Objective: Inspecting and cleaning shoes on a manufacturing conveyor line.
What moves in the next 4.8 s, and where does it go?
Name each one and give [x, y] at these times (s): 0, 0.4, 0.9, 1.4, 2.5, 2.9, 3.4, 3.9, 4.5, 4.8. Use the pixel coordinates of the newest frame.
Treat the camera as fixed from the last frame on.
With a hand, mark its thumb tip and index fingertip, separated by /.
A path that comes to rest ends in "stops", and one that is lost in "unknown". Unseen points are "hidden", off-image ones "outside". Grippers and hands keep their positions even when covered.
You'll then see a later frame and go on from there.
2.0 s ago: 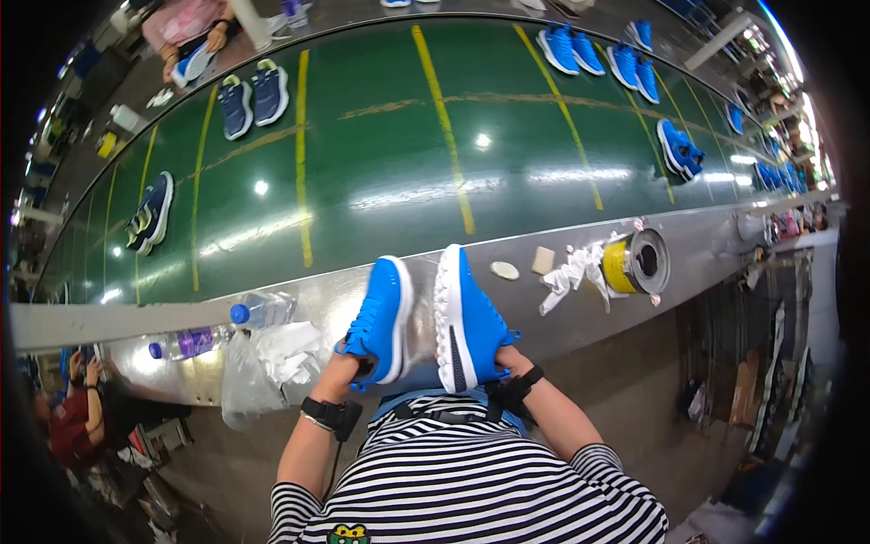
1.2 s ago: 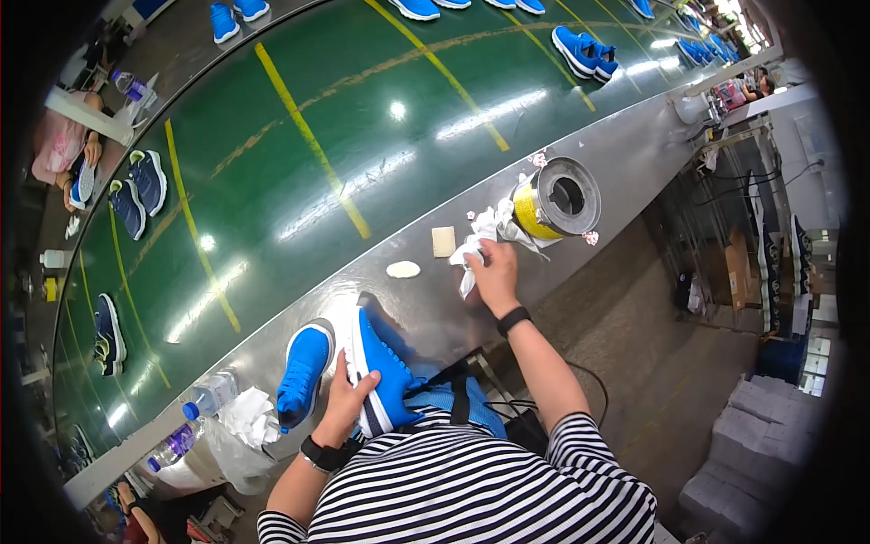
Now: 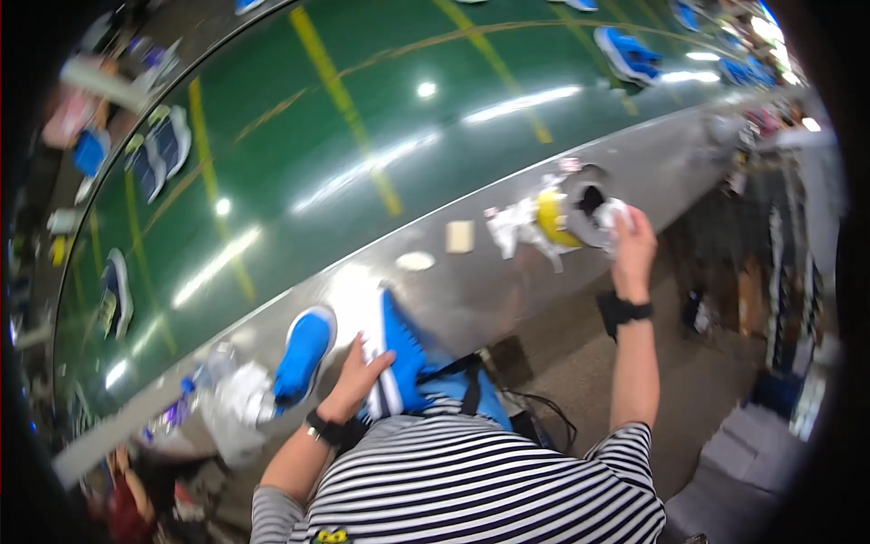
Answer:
bright blue sneaker with white sole: [303, 356] [303, 356] [303, 356] [303, 356] [303, 356] [306, 363] [326, 384] [327, 384] [326, 376] [327, 370]
bright blue sneaker with white sole: [396, 354] [407, 356] [405, 357] [402, 358] [371, 330] stops
small white cleaning cloth: [616, 216] [396, 295] [394, 291] [394, 326] [400, 321] [354, 356] [312, 391] [320, 420] [325, 427] [320, 389]
left hand: [390, 356]/[372, 332] [403, 357]/[370, 329] [408, 365]/[369, 334] [406, 366]/[369, 333] [376, 379]/[354, 348] [300, 372]/[287, 347] [318, 389]/[314, 369] [318, 389]/[316, 369] [315, 380]/[321, 366] [313, 373]/[322, 361]
right hand: [615, 213]/[613, 208] [398, 302]/[398, 290] [396, 297]/[401, 291] [400, 330]/[400, 327] [422, 302]/[413, 297] [375, 333]/[370, 324] [331, 386]/[332, 378] [344, 414]/[346, 405] [351, 422]/[348, 413] [339, 382]/[342, 370]

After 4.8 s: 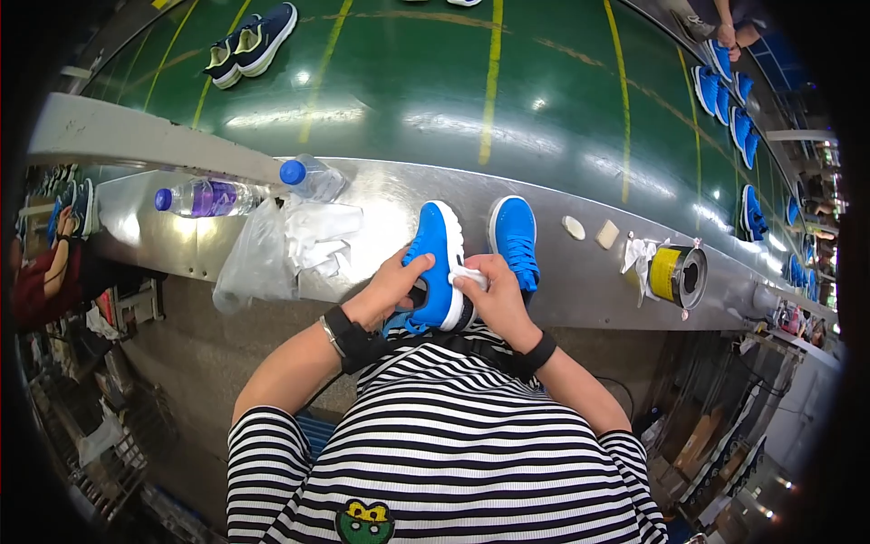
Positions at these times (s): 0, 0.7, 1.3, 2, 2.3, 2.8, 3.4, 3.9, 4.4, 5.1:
bright blue sneaker with white sole: [436, 267] [427, 245] [442, 249] [422, 299] [445, 352] [457, 365] [471, 371] [478, 373] [484, 377] [487, 378]
small white cleaning cloth: [468, 276] [490, 215] [511, 246] [479, 260] [497, 324] [485, 348] [506, 359] [505, 356] [526, 363] [541, 362]
left hand: [432, 260]/[426, 256] [429, 265]/[406, 227] [431, 290]/[404, 257] [401, 331]/[406, 275] [393, 364]/[434, 315] [414, 376]/[452, 332] [426, 384]/[466, 339] [433, 385]/[474, 338] [440, 388]/[480, 342] [440, 391]/[481, 338]
right hand: [460, 284]/[468, 275] [488, 209]/[495, 201] [516, 237]/[516, 228] [481, 249]/[479, 242] [501, 331]/[491, 321] [504, 351]/[492, 351] [518, 356]/[507, 354] [517, 361]/[517, 352] [526, 369]/[526, 359] [527, 370]/[534, 364]

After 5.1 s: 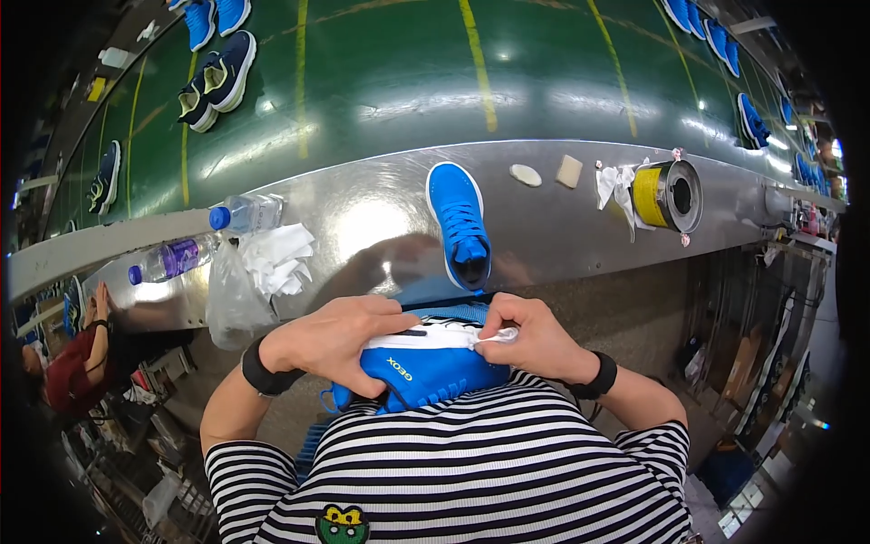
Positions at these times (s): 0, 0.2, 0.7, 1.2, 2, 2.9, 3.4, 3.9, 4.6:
bright blue sneaker with white sole: [427, 366] [428, 365] [426, 365] [424, 363] [425, 369] [421, 370] [413, 367] [399, 369] [398, 366]
small white cleaning cloth: [495, 336] [480, 330] [488, 334] [474, 353] [462, 350] [475, 354] [438, 349] [450, 349] [443, 342]
left hand: [380, 387]/[417, 323] [380, 385]/[417, 324] [381, 386]/[418, 325] [373, 380]/[418, 323] [379, 385]/[424, 332] [376, 386]/[419, 335] [368, 384]/[410, 334] [357, 389]/[393, 336] [353, 385]/[388, 333]
right hand: [479, 349]/[489, 339] [472, 345]/[481, 336] [475, 350]/[483, 341] [488, 350]/[478, 350] [487, 354]/[471, 354] [490, 357]/[473, 355] [467, 352]/[443, 349] [463, 347]/[446, 349] [451, 349]/[442, 339]

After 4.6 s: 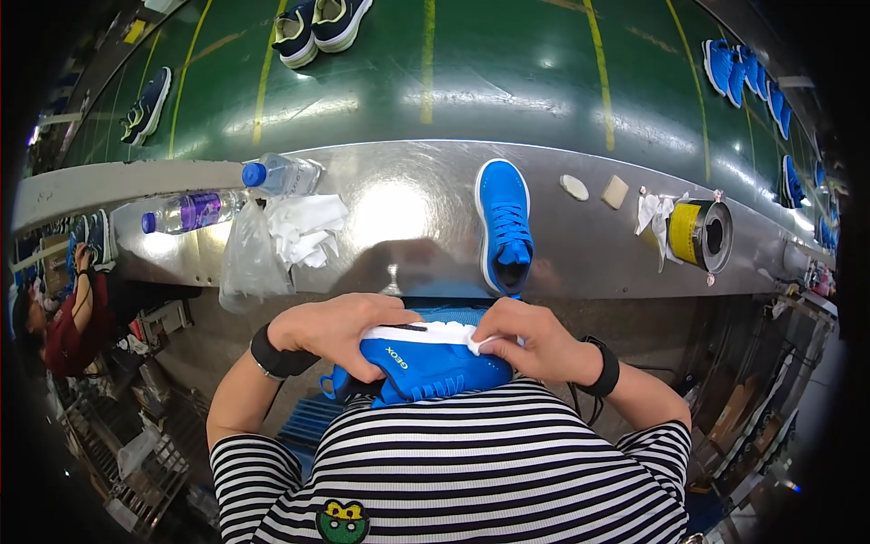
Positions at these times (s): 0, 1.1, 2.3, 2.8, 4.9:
bright blue sneaker with white sole: [427, 362] [422, 361] [411, 364] [399, 367] [433, 196]
small white cleaning cloth: [478, 344] [474, 347] [443, 363] [421, 345] [577, 231]
left hand: [376, 375]/[420, 325] [380, 380]/[423, 332] [375, 379]/[421, 328] [378, 382]/[425, 306] [409, 194]/[439, 189]
right hand: [485, 352]/[479, 340] [492, 351]/[475, 347] [471, 360]/[452, 359] [445, 345]/[430, 347] [521, 228]/[509, 215]

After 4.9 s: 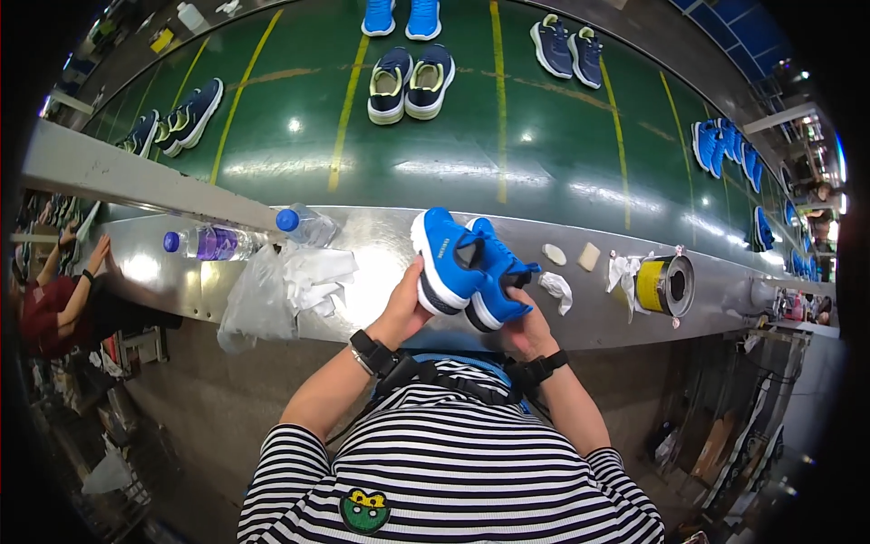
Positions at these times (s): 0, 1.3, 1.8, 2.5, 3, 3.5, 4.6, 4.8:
bright blue sneaker with white sole: [443, 258] [445, 236] [444, 263] [497, 223] [618, 146] [629, 153] stops
bright blue sneaker with white sole: [495, 277] [522, 267] [493, 268] [540, 221] [645, 157] [654, 164] stops
navy sneaker with lime lining: [389, 86] [389, 86] [389, 86] [389, 86] [465, 53] [476, 144] [423, 255] [426, 257]
navy sneaker with lime lining: [430, 83] [430, 83] [430, 83] [430, 83] [465, 79] [465, 189] [479, 272] [483, 275]
left hand: [418, 255]/[441, 254] [422, 244]/[452, 238] [422, 274]/[431, 268] [438, 248]/[430, 230] [434, 127]/[431, 101] [416, 258]/[412, 229] [397, 298]/[406, 292] [401, 296]/[408, 284]
right hand: [511, 288]/[499, 278] [542, 262]/[498, 260] [497, 296]/[503, 280] [504, 292]/[515, 270] [606, 196]/[611, 181] [507, 252]/[513, 223] [488, 314]/[482, 293] [491, 314]/[486, 295]

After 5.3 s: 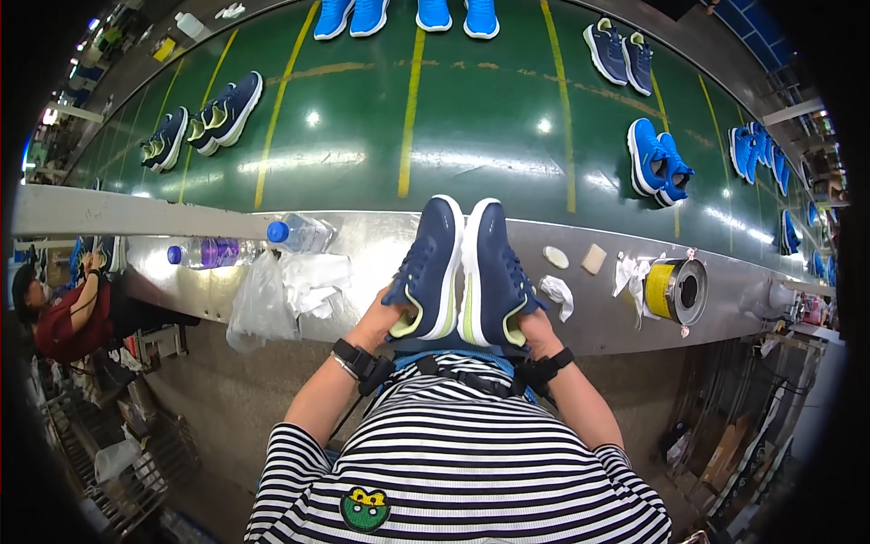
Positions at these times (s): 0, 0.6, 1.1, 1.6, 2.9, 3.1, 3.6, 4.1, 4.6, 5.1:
navy sneaker with lime lining: [428, 269] [425, 275] [420, 276] [413, 272] [411, 277] [394, 276] [412, 272] [407, 267] [402, 262] [408, 233]
navy sneaker with lime lining: [493, 273] [490, 275] [498, 282] [506, 281] [470, 274] [454, 271] [471, 273] [469, 272] [484, 259] [480, 240]
left hand: [412, 303]/[419, 286] [411, 305]/[421, 297] [404, 304]/[402, 266] [398, 298]/[387, 252] [406, 267]/[394, 246] [393, 266]/[385, 250] [384, 266]/[392, 259] unknown
right hand: [507, 302]/[501, 288] [500, 304]/[493, 286] [508, 309]/[506, 284] [513, 308]/[530, 266] [471, 290]/[487, 264] [465, 287]/[477, 261] [502, 271]/[492, 262] [489, 284]/[492, 261] [505, 254]/[503, 243] [513, 229]/[486, 223]

